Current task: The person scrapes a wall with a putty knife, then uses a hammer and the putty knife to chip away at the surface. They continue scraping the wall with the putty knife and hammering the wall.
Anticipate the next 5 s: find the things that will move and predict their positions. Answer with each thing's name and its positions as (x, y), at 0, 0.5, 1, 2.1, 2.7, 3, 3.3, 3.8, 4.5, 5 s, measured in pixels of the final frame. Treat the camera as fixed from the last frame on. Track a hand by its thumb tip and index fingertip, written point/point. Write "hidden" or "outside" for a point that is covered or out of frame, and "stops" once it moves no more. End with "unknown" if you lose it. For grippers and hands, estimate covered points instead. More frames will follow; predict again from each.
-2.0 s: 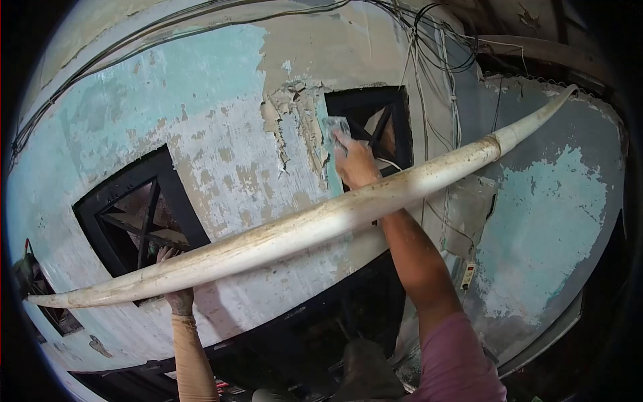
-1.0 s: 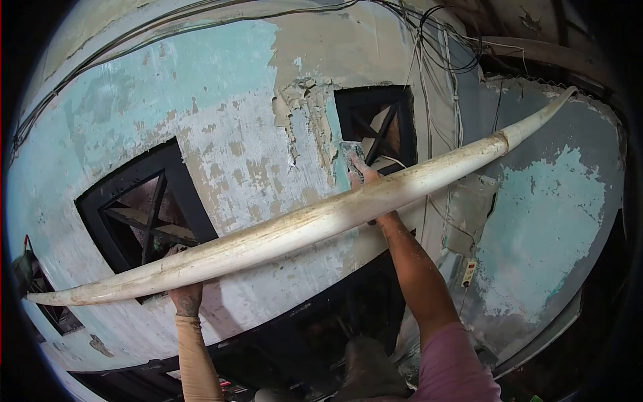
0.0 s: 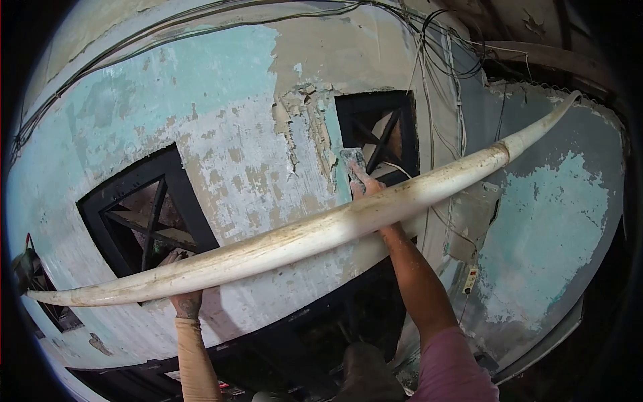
metal putty knife with gray handle: (356, 169) (353, 173) (344, 176) (336, 133) (330, 131) (326, 145) (333, 135) (313, 115) (318, 122) (317, 109)
right hand: (353, 186)/(351, 161) (344, 188)/(347, 163) (339, 193)/(337, 170) (329, 131)/(327, 113) (326, 138)/(327, 119) (327, 143)/(324, 123) (327, 138)/(328, 119) (313, 129)/(315, 111) (315, 127)/(318, 104) (309, 117)/(323, 93)

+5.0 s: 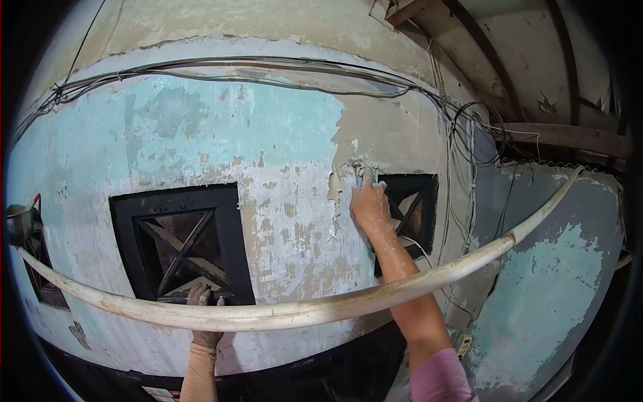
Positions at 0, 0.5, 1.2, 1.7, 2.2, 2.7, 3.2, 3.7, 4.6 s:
metal putty knife with gray handle: (365, 184) (362, 171) (352, 206) (355, 273) (336, 273) (341, 200) (344, 195) (341, 191) (365, 142)
right hand: (357, 190)/(372, 171) (362, 183)/(368, 172) (343, 214)/(358, 185) (345, 281)/(354, 261) (330, 283)/(334, 260) (329, 194)/(337, 185) (334, 181)/(343, 172) (333, 184)/(342, 176) (354, 132)/(365, 127)

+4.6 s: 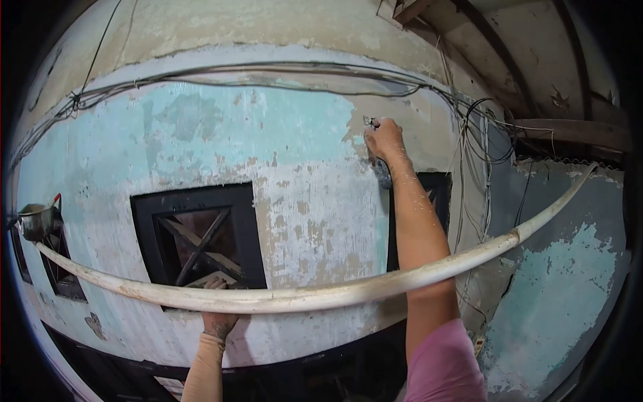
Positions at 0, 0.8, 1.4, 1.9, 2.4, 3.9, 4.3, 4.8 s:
metal putty knife with gray handle: (375, 141) (357, 185) (362, 178) (361, 167) (361, 149) (373, 137) (380, 151) (376, 176)
right hand: (364, 131)/(375, 126) (348, 178)/(357, 177) (351, 176)/(360, 168) (355, 167)/(363, 160) (350, 139)/(359, 137) (363, 134)/(372, 133) (372, 145)/(378, 135) (370, 174)/(377, 162)

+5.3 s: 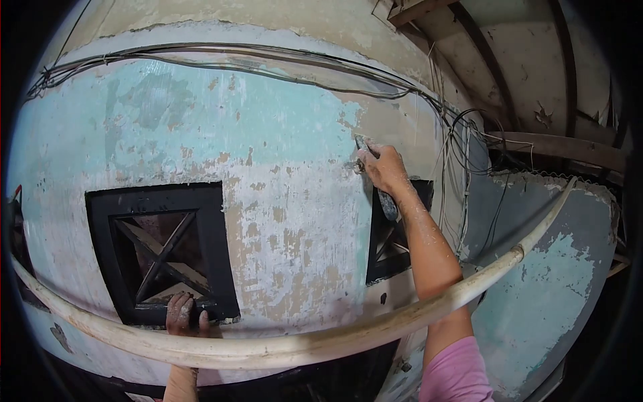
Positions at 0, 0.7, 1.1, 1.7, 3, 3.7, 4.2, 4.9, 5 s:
metal putty knife with gray handle: (370, 161) (377, 187) (377, 172) (379, 142) (388, 185) (395, 125) (384, 161) (382, 176) (382, 157)
right hand: (363, 151)/(370, 143) (370, 181)/(376, 169) (371, 164)/(377, 152) (366, 129)/(374, 127) (384, 184)/(387, 176) (385, 123)/(390, 121) (380, 157)/(384, 157) (378, 172)/(382, 160) (376, 152)/(379, 147)

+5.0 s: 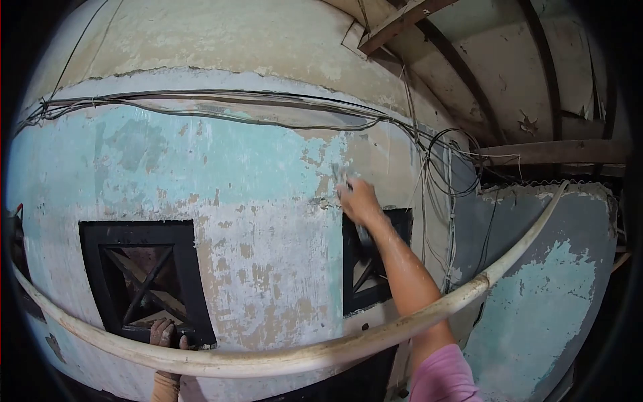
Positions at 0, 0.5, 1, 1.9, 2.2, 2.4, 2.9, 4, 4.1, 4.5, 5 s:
metal putty knife with gray handle: (348, 190) (359, 220) (372, 167) (376, 163) (368, 222) (369, 219) (377, 177) (357, 305) (334, 373) outside outside
left hand: (183, 339)/(172, 328) (182, 339)/(171, 326) (184, 339)/(172, 326) (184, 336)/(173, 326) (181, 336)/(172, 326) (183, 338)/(173, 327) (184, 337)/(175, 326) (201, 359)/(191, 346) (243, 391)/(238, 382) outside outside
right hand: (340, 186)/(345, 181) (350, 215)/(355, 212) (363, 161)/(369, 165) (369, 160)/(373, 160) (360, 216)/(362, 210) (360, 215)/(364, 211) (371, 171)/(374, 170) (344, 307)/(348, 285) (320, 367)/(324, 346) outside unknown

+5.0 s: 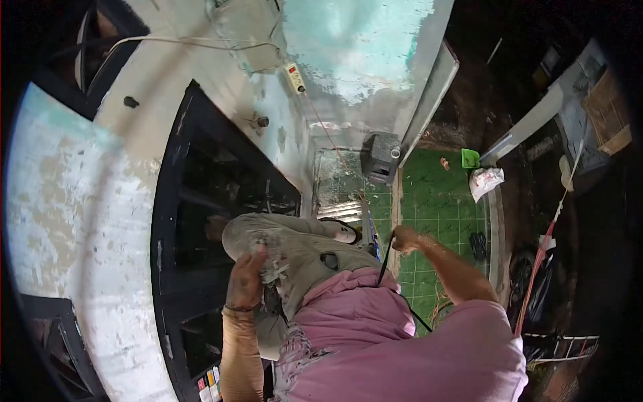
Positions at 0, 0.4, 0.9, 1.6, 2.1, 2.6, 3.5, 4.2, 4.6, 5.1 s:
metal putty knife with gray handle: (269, 266) (263, 250) (253, 215) (272, 235) (280, 236) (260, 249) (262, 255) (257, 259) (260, 259) (276, 241)
left hand: (260, 251)/(275, 251) (265, 238)/(276, 247) (257, 203)/(262, 212) (279, 227)/(282, 231) (285, 231)/(287, 238) (265, 241)/(269, 245) (266, 247)/(269, 244) (259, 250)/(265, 255) (264, 251)/(269, 256) (285, 251)/(283, 246)
right hand: (397, 249)/(387, 244) (373, 250)/(376, 249) (370, 254)/(376, 246) (363, 273)/(364, 269) (372, 271)/(373, 269) (362, 274)/(361, 267) (363, 269)/(363, 267) (365, 285)/(370, 283) (366, 288)/(373, 287) (382, 267)/(368, 253)

